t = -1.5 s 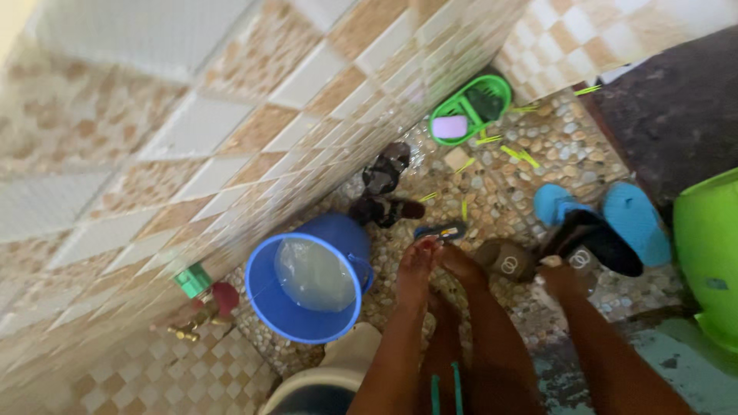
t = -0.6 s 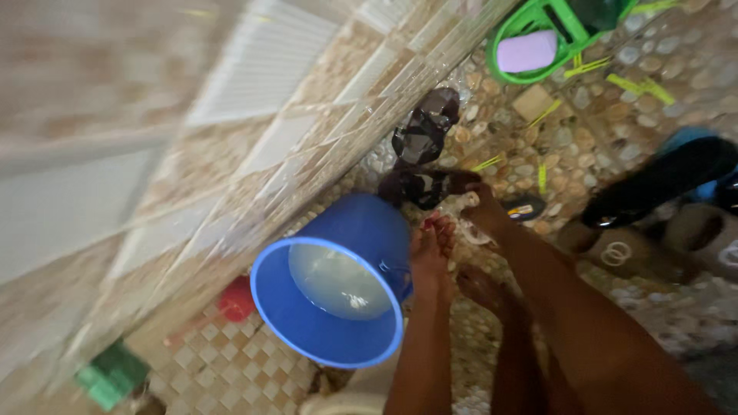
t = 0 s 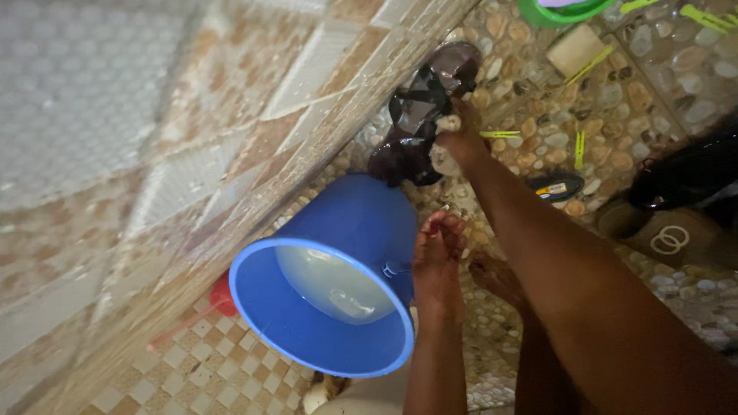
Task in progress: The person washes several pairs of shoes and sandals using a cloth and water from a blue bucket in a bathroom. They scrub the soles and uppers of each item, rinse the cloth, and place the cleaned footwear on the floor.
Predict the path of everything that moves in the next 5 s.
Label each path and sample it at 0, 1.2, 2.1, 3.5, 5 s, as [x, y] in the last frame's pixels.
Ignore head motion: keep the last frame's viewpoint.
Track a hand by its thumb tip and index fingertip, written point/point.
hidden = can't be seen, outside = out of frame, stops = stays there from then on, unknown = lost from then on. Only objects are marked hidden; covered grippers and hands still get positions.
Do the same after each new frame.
brown sandal with black straps: [417, 156] outside outside outside hidden
brown sandal with black straps: [427, 98] hidden outside [353, 407] hidden
small white washing cloth: [445, 152] outside outside [431, 342] hidden
left hand: [434, 230]/[442, 215] outside outside outside unknown
right hand: [436, 142]/[455, 99] outside outside [400, 344]/[399, 287] unknown

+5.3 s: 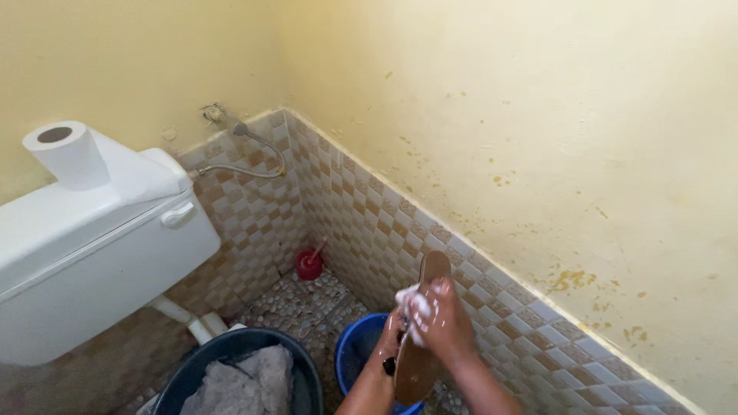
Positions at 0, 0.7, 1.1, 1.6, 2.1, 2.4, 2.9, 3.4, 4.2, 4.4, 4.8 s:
brown sandal with black straps: [422, 331] [443, 309] [450, 287] [466, 320] [435, 289] [444, 298] [437, 268] [432, 281] [438, 295] [434, 289] [431, 295]
small white washing cloth: [415, 309] [447, 288] [428, 326] [490, 243] [430, 348] [455, 296] [402, 333] [431, 342] [453, 308] [432, 336] [390, 374]
left hand: [409, 289]/[436, 293] [441, 264]/[462, 274] [448, 263]/[471, 264] [455, 275]/[484, 278] [413, 259]/[448, 256] [431, 264]/[460, 266] [417, 248]/[447, 247] [421, 250]/[457, 257] [429, 255]/[467, 268] [425, 257]/[462, 270] [418, 257]/[454, 268]
right hand: [410, 303]/[424, 290] [438, 274]/[456, 262] [424, 316]/[444, 293] [487, 226]/[502, 221] [422, 357]/[434, 338] [444, 288]/[462, 271] [409, 324]/[423, 311] [429, 346]/[439, 320] [447, 324]/[443, 305] [433, 336]/[430, 315] [406, 387]/[396, 361]

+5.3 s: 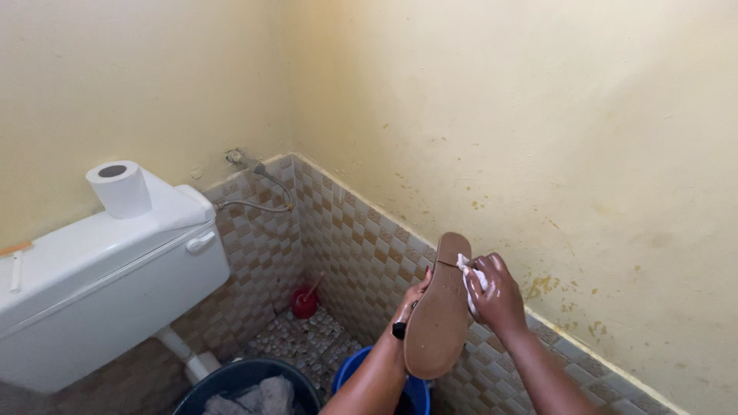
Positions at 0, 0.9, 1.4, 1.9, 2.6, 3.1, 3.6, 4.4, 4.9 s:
brown sandal with black straps: [442, 307] [470, 317] [468, 308] [449, 306] [451, 323] [460, 328] [441, 291] [454, 301] [448, 304]
small white washing cloth: [472, 280] [498, 262] [499, 263] [448, 291] [446, 277] [476, 265] [463, 348] [516, 311] [510, 282]
left hand: [425, 268]/[449, 274] [466, 288]/[475, 273] [475, 267]/[483, 266] [425, 250]/[458, 250] [424, 252]/[453, 257] [448, 271]/[473, 284] [393, 237]/[441, 239] [430, 267]/[485, 294] [446, 288]/[462, 289]
right hand: [463, 279]/[464, 269] [508, 243]/[521, 239] [515, 243]/[497, 239] [449, 280]/[452, 269] [444, 270]/[452, 259] [475, 242]/[479, 241] [447, 346]/[469, 320] [507, 298]/[514, 276] [521, 259]/[531, 256]

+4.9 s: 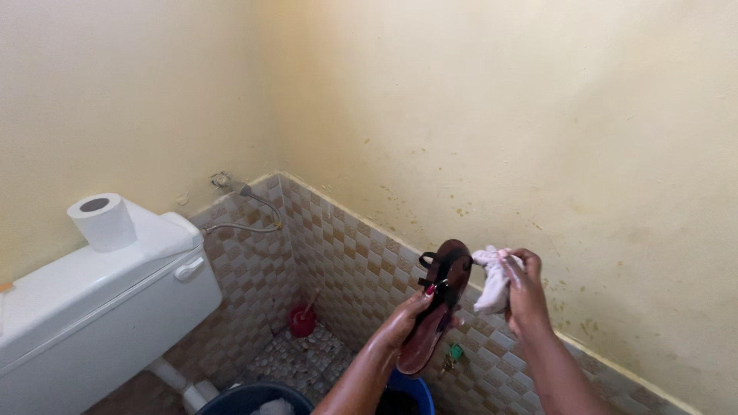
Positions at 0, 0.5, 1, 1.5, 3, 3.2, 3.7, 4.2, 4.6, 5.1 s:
brown sandal with black straps: [435, 305] [422, 290] [429, 284] [451, 307] [435, 309] [451, 317] [421, 285] [445, 311] [429, 313] [423, 322]
small white washing cloth: [494, 279] [439, 303] [435, 318] [498, 253] [442, 283] [475, 263] [423, 310] [473, 256] [459, 288] [448, 293]
left hand: [431, 290]/[448, 290] [413, 279]/[433, 290] [421, 280]/[442, 292] [418, 278]/[455, 278] [428, 280]/[422, 273] [440, 287]/[428, 278] [411, 267]/[410, 262] [437, 288]/[431, 269] [422, 291]/[446, 295] [409, 284]/[439, 288]
right hand: [501, 255]/[512, 251] [436, 306]/[435, 295] [431, 321]/[429, 308] [491, 244]/[495, 241] [437, 281]/[448, 266] [469, 236]/[479, 227] [413, 321]/[425, 296] [465, 230]/[470, 226] [465, 254]/[466, 248] [437, 280]/[436, 262]

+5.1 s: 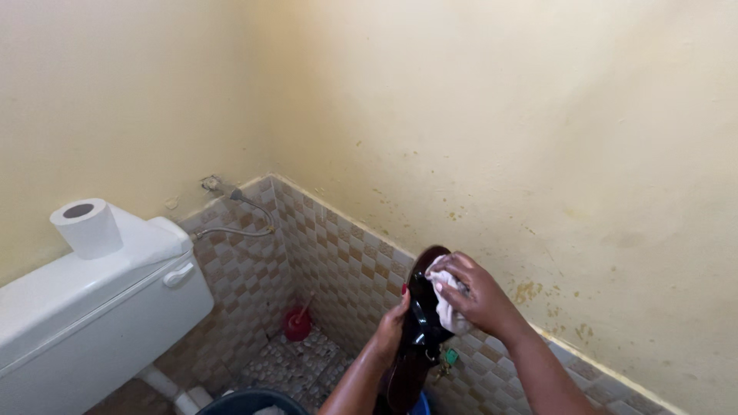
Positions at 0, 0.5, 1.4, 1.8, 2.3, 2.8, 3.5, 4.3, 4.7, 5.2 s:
brown sandal with black straps: [422, 326] [426, 322] [431, 326] [413, 318] [415, 310] [389, 279] [403, 291] [390, 296] [367, 358] [361, 406]
small white washing cloth: [447, 296] [448, 298] [439, 281] [453, 295] [431, 326] [415, 364] [470, 362] [437, 389] outside [410, 410]
left hand: [407, 288]/[438, 292] [409, 283]/[440, 291] [416, 287]/[441, 293] [383, 279]/[426, 280] [391, 280]/[425, 284] [353, 257]/[396, 239] [363, 257]/[415, 242] [362, 276]/[404, 276] [340, 336]/[368, 327] [355, 392]/[367, 390]
right hand: [436, 284]/[435, 266] [442, 303]/[447, 283] [432, 280]/[440, 268] [444, 302]/[453, 285] [420, 319]/[424, 308] [422, 381]/[418, 366] [460, 345]/[446, 338] [429, 383]/[424, 371] outside [410, 406]/[407, 396]

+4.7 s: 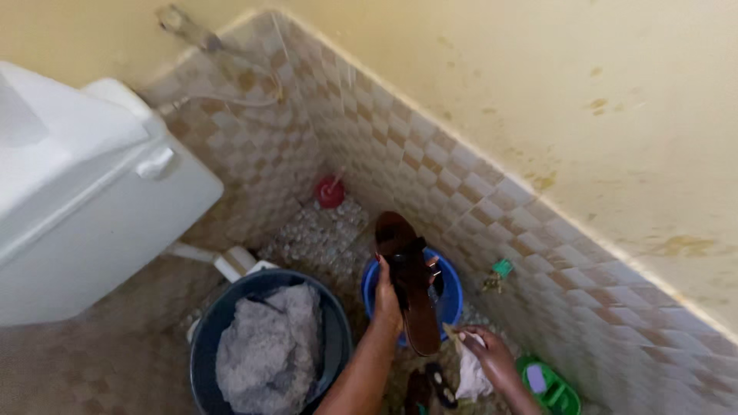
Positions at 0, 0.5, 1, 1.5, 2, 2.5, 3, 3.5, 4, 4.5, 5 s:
brown sandal with black straps: [409, 282] [392, 304] [388, 282] [395, 293] [411, 292] [445, 286] [507, 296] [506, 296] [506, 305] [519, 319] [571, 398]
small white washing cloth: [470, 369] [440, 305] [427, 282] [419, 268] [418, 319] [492, 267] [550, 258] [540, 253] [565, 250] [610, 336] outside
left hand: [376, 256]/[412, 245] [385, 291]/[398, 287] [389, 278]/[386, 271] [385, 283]/[396, 281] [391, 284]/[418, 282] [423, 266]/[448, 265] [508, 240]/[522, 244] [502, 247]/[521, 251] [512, 281]/[520, 277] [521, 305]/[532, 299] [550, 393]/[573, 386]
right hand: [464, 335]/[463, 331] [442, 303]/[438, 290] [436, 272]/[430, 268] [435, 256]/[417, 252] [428, 304]/[413, 293] [502, 246]/[474, 225] [564, 205]/[544, 217] [540, 223]/[539, 231] [579, 209]/[573, 223] [594, 322]/[592, 280] outside

